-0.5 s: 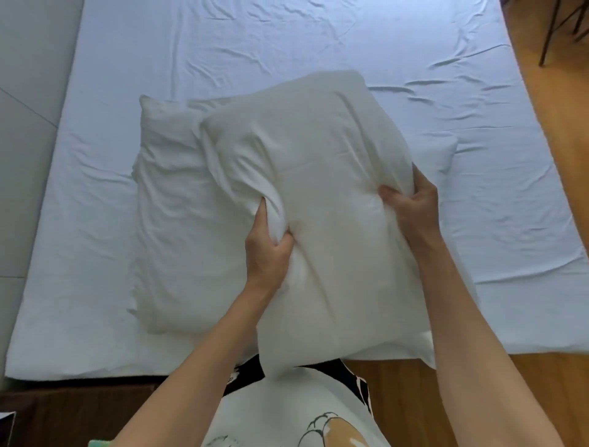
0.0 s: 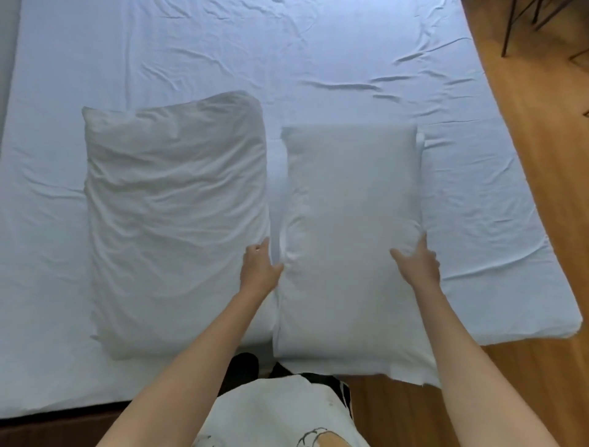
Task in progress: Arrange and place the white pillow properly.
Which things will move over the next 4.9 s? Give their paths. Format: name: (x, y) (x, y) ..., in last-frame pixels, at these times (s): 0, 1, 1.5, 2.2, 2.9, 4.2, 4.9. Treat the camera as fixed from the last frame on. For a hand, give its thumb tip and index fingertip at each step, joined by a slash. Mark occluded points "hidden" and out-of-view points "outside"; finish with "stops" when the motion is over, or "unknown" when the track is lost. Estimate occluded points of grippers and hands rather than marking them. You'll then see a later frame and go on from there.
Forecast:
smooth white pillow: (352, 249) (332, 230) (332, 230) (332, 230) (332, 230) (327, 244) outside
wrinkled white pillow: (179, 226) (204, 237) (217, 237) (111, 227) (65, 236) stops
left hand: (283, 262)/(266, 237) (148, 233)/(115, 225) (145, 235)/(128, 229) outside (39, 289)/(20, 272) (266, 236)/(263, 215) outside
right hand: (390, 251)/(422, 234) (233, 224)/(261, 211) (231, 223)/(250, 215) (54, 222)/(55, 221) (66, 255)/(95, 239) (359, 228)/(359, 216) outside

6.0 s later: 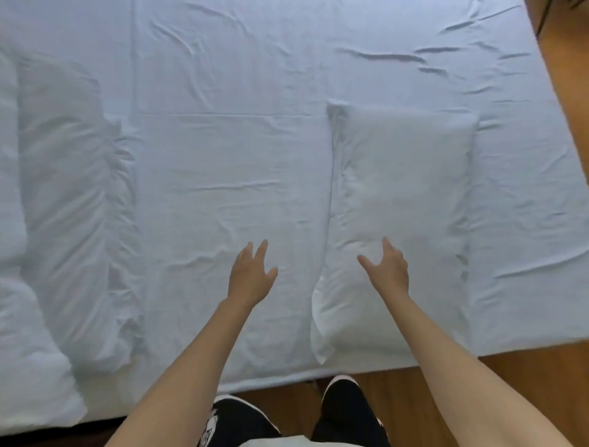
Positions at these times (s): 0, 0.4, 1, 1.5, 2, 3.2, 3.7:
white pillow with flanged edge: (400, 230) (396, 226) (397, 221) (312, 272) hidden outside outside
left hand: (276, 265)/(262, 238) (377, 240)/(345, 217) (370, 227)/(350, 210) (257, 264)/(249, 235) unknown
right hand: (360, 255)/(388, 238) (428, 234)/(465, 234) (432, 224)/(440, 221) (367, 253)/(362, 238) unknown

